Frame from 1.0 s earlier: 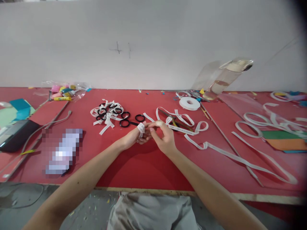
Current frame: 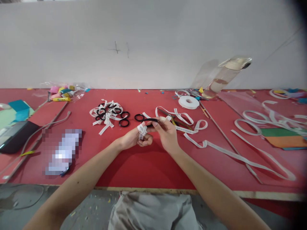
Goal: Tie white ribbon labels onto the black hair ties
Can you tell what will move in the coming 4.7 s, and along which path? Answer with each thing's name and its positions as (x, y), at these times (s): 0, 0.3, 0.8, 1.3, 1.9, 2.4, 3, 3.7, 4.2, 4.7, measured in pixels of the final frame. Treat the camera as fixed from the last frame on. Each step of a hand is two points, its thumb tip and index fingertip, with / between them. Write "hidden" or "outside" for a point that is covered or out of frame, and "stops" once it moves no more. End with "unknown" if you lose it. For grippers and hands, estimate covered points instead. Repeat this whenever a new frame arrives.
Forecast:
white ribbon label: (142, 130) (140, 128) (140, 125) stops
left hand: (146, 121)/(160, 138) (143, 117)/(157, 136) (143, 118)/(147, 133) (144, 117)/(147, 128) (145, 119)/(144, 132) stops
right hand: (153, 122)/(151, 121) (153, 122)/(151, 121) (151, 124)/(148, 117) (148, 129)/(143, 131) (145, 129)/(141, 129) (144, 129)/(142, 130) (143, 130)/(141, 132) (146, 128)/(146, 130) (147, 128)/(146, 130) (145, 130)/(144, 129)

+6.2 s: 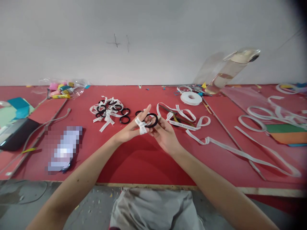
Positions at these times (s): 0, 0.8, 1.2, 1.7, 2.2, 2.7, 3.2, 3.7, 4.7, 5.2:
black hair tie: (151, 120) (150, 119) (151, 118) (150, 119) (148, 117) (146, 117) (147, 133) (142, 131) (149, 125) (152, 122)
white ribbon label: (141, 126) (142, 121) (143, 124) (143, 122) (142, 122) (140, 121) (151, 138) (140, 121) (143, 128) (137, 122)
left hand: (150, 127)/(151, 107) (145, 118)/(152, 113) (145, 116)/(153, 125) (145, 115)/(153, 126) unknown
right hand: (152, 121)/(151, 123) (152, 127)/(151, 127) (148, 129)/(148, 127) (149, 125)/(147, 125) (147, 126)/(143, 124) (152, 125)/(143, 122) (163, 125)/(165, 123) (146, 130)/(141, 128) (146, 130)/(144, 128) (165, 113)/(165, 116)

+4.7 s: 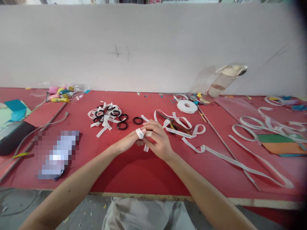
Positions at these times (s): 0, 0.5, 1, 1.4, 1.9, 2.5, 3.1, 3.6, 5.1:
white ribbon label: (141, 134) (134, 128) (137, 136) (145, 141) (144, 140) (146, 137) (146, 140) (146, 143) (138, 130)
left hand: (146, 128)/(144, 139) (136, 119)/(153, 125) (141, 124)/(149, 150) (155, 138)/(154, 158) (154, 137)/(151, 158) (153, 139)/(157, 150) (152, 135)/(158, 159) (157, 153)/(165, 145) unknown
right hand: (143, 137)/(141, 135) (162, 121)/(162, 123) (150, 133)/(144, 123) (142, 138)/(137, 136) (145, 133)/(141, 133) (146, 131)/(141, 132) (145, 134)/(140, 135) (145, 134)/(140, 134) (143, 139)/(142, 145)

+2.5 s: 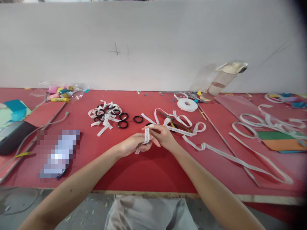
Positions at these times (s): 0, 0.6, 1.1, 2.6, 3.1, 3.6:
white ribbon label: (147, 135) (146, 138) (146, 141) (139, 128) (148, 136) (148, 141)
left hand: (154, 137)/(158, 148) (153, 133)/(159, 157) (158, 151)/(166, 143) unknown
right hand: (147, 130)/(142, 130) (146, 132)/(141, 133) (146, 132)/(141, 132) (144, 137)/(143, 143) (154, 127)/(149, 132) (152, 121)/(146, 125)

